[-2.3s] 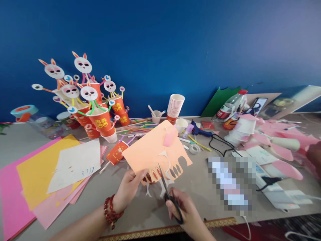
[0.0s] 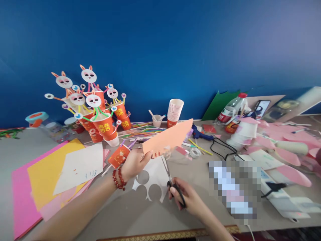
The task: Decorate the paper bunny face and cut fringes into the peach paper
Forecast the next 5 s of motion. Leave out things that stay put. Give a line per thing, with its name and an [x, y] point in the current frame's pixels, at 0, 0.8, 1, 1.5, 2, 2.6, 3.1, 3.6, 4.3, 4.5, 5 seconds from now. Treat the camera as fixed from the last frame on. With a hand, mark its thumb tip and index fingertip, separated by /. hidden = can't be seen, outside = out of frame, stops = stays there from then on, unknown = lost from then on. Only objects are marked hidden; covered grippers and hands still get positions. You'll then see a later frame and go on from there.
peach paper sheet: [168, 139] [158, 143] [158, 144] [157, 142] [151, 140] [150, 141] [160, 152] stops
black-handled scissors: [171, 181] [163, 160] [160, 159] [163, 164] [169, 166] [168, 191] [168, 185] stops
left hand: [153, 151]/[154, 159] [151, 160]/[153, 170] [150, 161]/[152, 171] [150, 158]/[151, 170] [144, 154]/[146, 165] [142, 159]/[146, 169] [149, 166]/[152, 179] [150, 166]/[153, 181] stops
right hand: [170, 186]/[173, 191] [165, 167]/[164, 161] [166, 168]/[163, 161] [167, 170]/[164, 160] [163, 174]/[167, 171] [163, 199]/[173, 197] [162, 191]/[169, 195] [164, 190]/[169, 202] [163, 190]/[169, 203] [163, 190]/[170, 205] [162, 190]/[174, 211]

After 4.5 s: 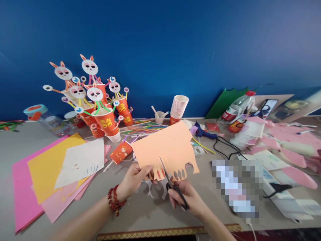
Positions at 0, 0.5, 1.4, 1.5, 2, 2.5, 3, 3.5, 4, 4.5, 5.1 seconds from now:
peach paper sheet: [165, 151] [165, 152] [169, 154] [170, 155] [172, 158] [171, 155] [162, 147] stops
black-handled scissors: [170, 182] [170, 183] [171, 183] [171, 183] [170, 184] [171, 185] [171, 187] [167, 188] stops
left hand: [155, 164]/[157, 179] [154, 164]/[155, 180] [154, 164]/[152, 180] [153, 164]/[152, 179] [153, 163]/[150, 178] [153, 162]/[153, 173] [152, 160]/[153, 169] [152, 163]/[154, 172] stops
right hand: [167, 188]/[174, 203] [166, 188]/[178, 209] [166, 192]/[178, 195] [167, 192]/[177, 193] [167, 191]/[176, 192] unknown

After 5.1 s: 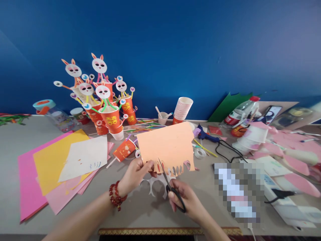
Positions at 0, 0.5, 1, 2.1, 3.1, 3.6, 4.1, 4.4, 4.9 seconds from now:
right hand: [168, 192]/[175, 196] [168, 192]/[174, 195] [168, 191]/[173, 195] [167, 189]/[172, 194] [166, 189]/[170, 194] [167, 189]/[169, 194] [165, 189]/[168, 193] [166, 189]/[168, 193] [162, 189]/[169, 194]

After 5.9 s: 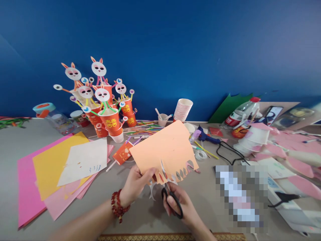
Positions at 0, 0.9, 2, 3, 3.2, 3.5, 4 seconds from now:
left hand: [157, 168]/[157, 174] [158, 169]/[158, 174] [159, 170]/[159, 176] [155, 169]/[159, 177] [155, 168]/[160, 175] [155, 166]/[159, 169] [158, 166]/[161, 166]
right hand: [168, 197]/[167, 200] [167, 197]/[166, 199] [166, 195]/[163, 197] [164, 193]/[163, 197] [163, 190]/[163, 197] [161, 187]/[164, 197] [163, 183]/[162, 196]

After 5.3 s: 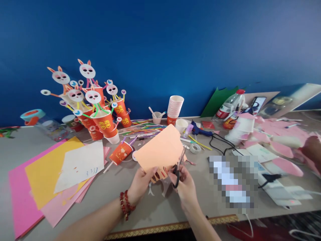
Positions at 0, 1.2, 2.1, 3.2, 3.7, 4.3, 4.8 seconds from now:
peach paper sheet: [160, 151] [169, 162] stops
black-handled scissors: [178, 169] [185, 182] [188, 184] [173, 192] [171, 187] [170, 185] [169, 184]
small peach and red bunny ear cutout: hidden [170, 183] [173, 188] [164, 175] stops
left hand: [158, 166]/[160, 169] [166, 183]/[163, 176] [160, 157]/[165, 156] [163, 172]/[159, 180] [163, 171]/[162, 178] [164, 176]/[162, 182] [163, 176]/[162, 182]
right hand: [167, 171]/[172, 171] [173, 184]/[178, 183] [174, 188]/[181, 188] [173, 202]/[172, 208] [169, 199]/[168, 202] [168, 196]/[163, 195] [167, 194]/[164, 195]

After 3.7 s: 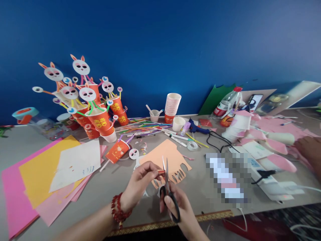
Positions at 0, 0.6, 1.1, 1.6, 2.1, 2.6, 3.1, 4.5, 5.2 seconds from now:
black-handled scissors: [167, 185] [166, 183] [166, 181] [166, 181] [165, 181] [166, 182] [176, 179] [190, 210] [165, 182]
small peach and red bunny ear cutout: [161, 172] [161, 172] [161, 171] [161, 171] [161, 172] [161, 172] [158, 166] [161, 162] [161, 162]
left hand: [159, 169]/[158, 175] [160, 174]/[158, 179] [159, 174]/[158, 179] [160, 174]/[158, 180] [159, 173]/[158, 180] [159, 173]/[158, 180] [157, 167]/[158, 173] [160, 188]/[161, 183] [157, 185]/[158, 184]
right hand: [165, 196]/[164, 200] [163, 193]/[159, 192] [163, 191]/[160, 193] [163, 191]/[160, 192] [162, 190]/[159, 191] [162, 190]/[159, 190] [169, 182]/[173, 188] [186, 214]/[196, 225] [177, 191]/[170, 178]

